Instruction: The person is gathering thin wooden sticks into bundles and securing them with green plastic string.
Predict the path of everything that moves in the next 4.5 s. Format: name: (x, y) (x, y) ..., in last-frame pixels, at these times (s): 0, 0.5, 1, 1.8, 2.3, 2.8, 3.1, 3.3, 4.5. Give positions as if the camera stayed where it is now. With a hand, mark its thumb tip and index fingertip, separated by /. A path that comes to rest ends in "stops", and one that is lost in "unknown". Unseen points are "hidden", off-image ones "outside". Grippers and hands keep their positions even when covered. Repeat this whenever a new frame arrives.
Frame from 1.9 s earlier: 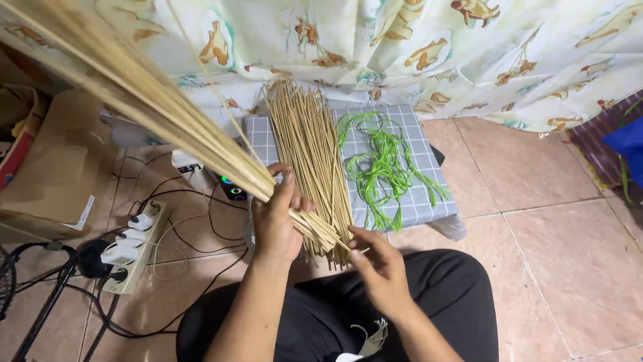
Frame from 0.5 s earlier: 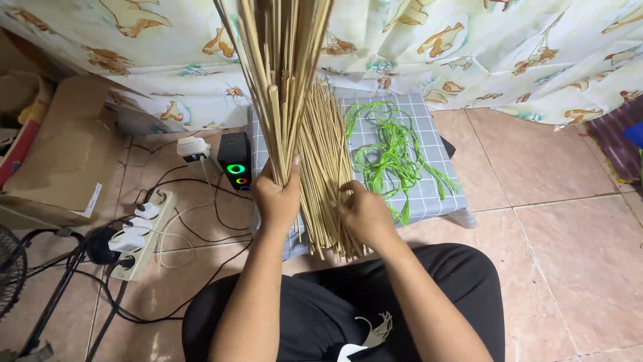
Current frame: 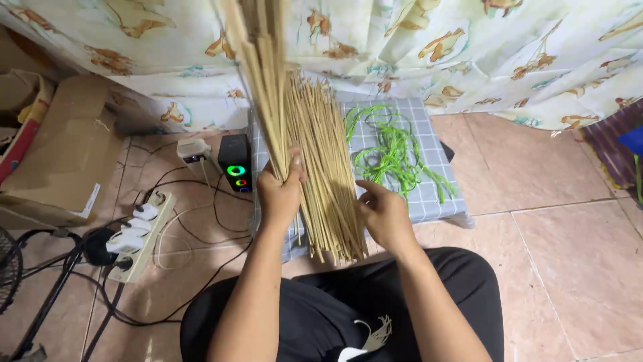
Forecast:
bundle of thin wooden sticks: (271, 106) (267, 123) (231, 123) (348, 109) (269, 108) (252, 103) (254, 98) (304, 105) (281, 135)
green plastic string: hidden hidden hidden (376, 150) (353, 142) (424, 146) (435, 218) (409, 259) (408, 299)
left hand: (298, 159)/(300, 150) (335, 180)/(339, 174) (312, 169)/(315, 161) (365, 173)/(357, 158) (310, 153)/(312, 157) (292, 152)/(292, 149) (302, 153)/(302, 148) (327, 168)/(330, 161) (346, 184)/(345, 200)
right hand: (359, 206)/(357, 185) (341, 210)/(335, 204) (378, 194)/(374, 182) (390, 149)/(382, 148) (433, 126)/(435, 122) (569, 149)/(579, 143) (579, 295)/(565, 302) (522, 323)/(519, 302) (340, 257)/(340, 236)

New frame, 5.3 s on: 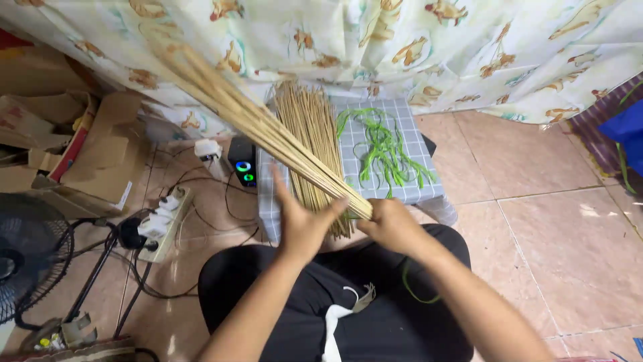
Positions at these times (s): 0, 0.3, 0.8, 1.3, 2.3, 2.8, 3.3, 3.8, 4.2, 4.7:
bundle of thin wooden sticks: (276, 144) (238, 199) (260, 248) (317, 236) (196, 225) (203, 227) (213, 219) (228, 233) (249, 241) (239, 245)
green plastic string: (408, 277) (366, 204) (426, 252) (383, 242) (341, 235) (355, 217) (368, 236) (372, 241) (390, 258) (376, 246)
left hand: (352, 196)/(296, 158) (347, 227)/(352, 210) (351, 253)/(340, 239) (369, 230)/(364, 212) (319, 209)/(314, 211) (328, 212)/(325, 223) (343, 222)/(335, 223) (349, 229)/(343, 228) (359, 244)/(353, 244) (352, 240)/(348, 235)
right hand: (360, 227)/(364, 221) (365, 238)/(370, 222) (387, 185)/(386, 171) (369, 217)/(392, 185) (348, 272)/(348, 273) (359, 257)/(356, 255) (360, 238)/(356, 248) (370, 265)/(374, 270) (382, 242)/(374, 246) (383, 269)/(383, 270)

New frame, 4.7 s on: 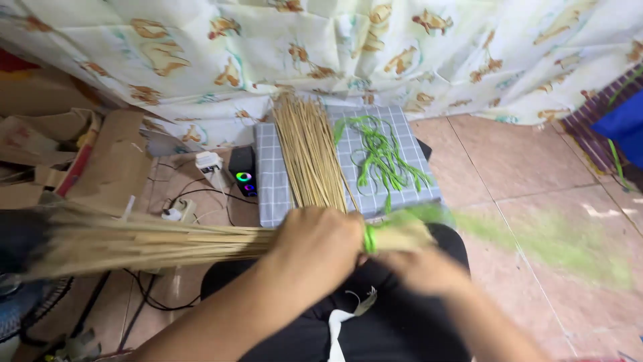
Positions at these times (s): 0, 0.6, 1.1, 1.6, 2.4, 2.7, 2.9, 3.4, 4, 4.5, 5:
bundle of thin wooden sticks: (236, 242) (247, 269) (345, 267) (340, 252) (323, 261) (321, 266) (318, 269) (309, 259) (314, 259) (321, 262) (321, 264)
green plastic string: (371, 238) (358, 264) (375, 217) (359, 201) (336, 202) (331, 200) (341, 201) (351, 209) (348, 209) (346, 211) (348, 204)
left hand: (347, 234)/(344, 229) (385, 291)/(341, 276) (378, 195)/(386, 219) (356, 178)/(357, 200) (325, 192)/(333, 201) (329, 198)/(332, 202) (339, 206)/(341, 205) (324, 190)/(326, 197) (326, 199)/(330, 204) (332, 213)/(340, 209) (334, 215)/(338, 206)
right hand: (378, 261)/(378, 262) (365, 247)/(371, 260) (387, 211)/(383, 234) (371, 195)/(375, 214) (355, 195)/(346, 215) (343, 209)/(339, 202) (335, 207)/(332, 204) (323, 213)/(322, 209) (334, 214)/(332, 211) (345, 201)/(341, 202) (340, 203)/(339, 204)

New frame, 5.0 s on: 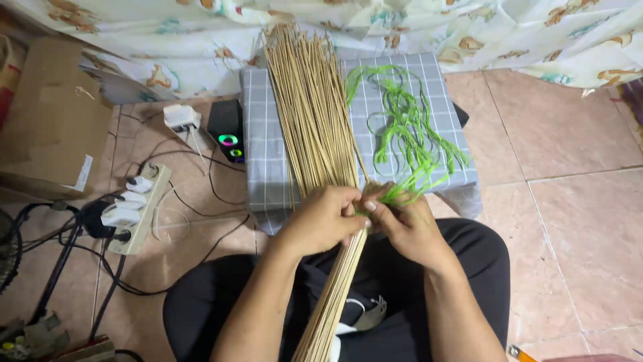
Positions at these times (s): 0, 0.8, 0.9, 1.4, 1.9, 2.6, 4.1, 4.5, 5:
bundle of thin wooden sticks: (339, 282) (328, 285) (328, 285) (327, 274) (328, 276) (331, 275) (334, 274) (345, 271) (356, 271)
green plastic string: (377, 206) (375, 199) (373, 199) (357, 205) (356, 209) (361, 211) (361, 221) (375, 220) (392, 211)
left hand: (359, 220)/(363, 206) (356, 198)/(364, 196) (355, 198)/(364, 193) (345, 201)/(361, 197) (351, 209)/(356, 215) (352, 203)/(359, 202) (349, 206)/(351, 212) (368, 217)/(351, 185) (393, 262)/(400, 230)
right hand: (368, 204)/(365, 203) (368, 190)/(369, 192) (366, 188)/(367, 191) (368, 209)/(407, 153) (357, 221)/(370, 194) (371, 216)/(380, 239) (418, 195)/(416, 166) (388, 195)/(404, 171) (412, 189)/(416, 178)

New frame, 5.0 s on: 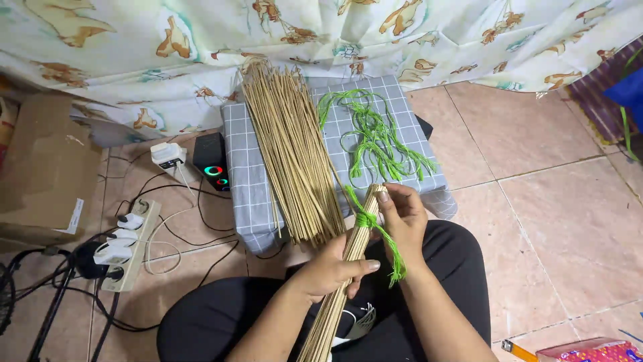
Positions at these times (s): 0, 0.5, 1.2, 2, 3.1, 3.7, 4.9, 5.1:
bundle of thin wooden sticks: (340, 282) (345, 280) (345, 278) (348, 283) (356, 149) (423, 131) (406, 128) (404, 130)
green plastic string: (367, 220) (369, 224) (369, 222) (371, 222) (432, 259) (429, 225) (399, 203) (395, 207)
left hand: (373, 268)/(377, 238) (373, 271)/(374, 254) (372, 270)/(372, 250) (376, 268)/(372, 251) (369, 219)/(354, 162) (272, 184)/(263, 180) (289, 192)/(279, 187) (294, 194)/(280, 188)
right hand: (382, 198)/(386, 187) (373, 206)/(382, 180) (401, 199)/(382, 180) (395, 202)/(380, 181) (443, 239)/(445, 207) (449, 180)/(458, 166) (413, 180)/(423, 161) (411, 178)/(420, 161)

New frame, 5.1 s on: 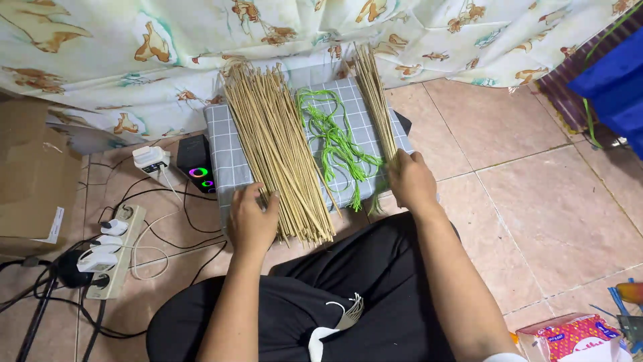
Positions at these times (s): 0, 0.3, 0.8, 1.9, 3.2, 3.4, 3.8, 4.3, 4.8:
green plastic string: (378, 201) (381, 191) (395, 179) stops
bundle of thin wooden sticks: hidden hidden hidden (263, 154) (251, 162) (248, 162) (249, 166) (251, 164) (246, 164)
left hand: (276, 193)/(263, 188) (283, 190)/(261, 183) (273, 182)/(252, 186) (281, 182)/(258, 169) (277, 179)/(243, 176) (281, 180)/(247, 174) (269, 185)/(252, 180) (274, 182)/(266, 190) (270, 187)/(263, 187)
right hand: (392, 173)/(400, 155) (387, 166)/(402, 155) (329, 207)/(335, 182) (314, 212)/(316, 194) (287, 232)/(283, 199) (285, 234)/(282, 206) stops

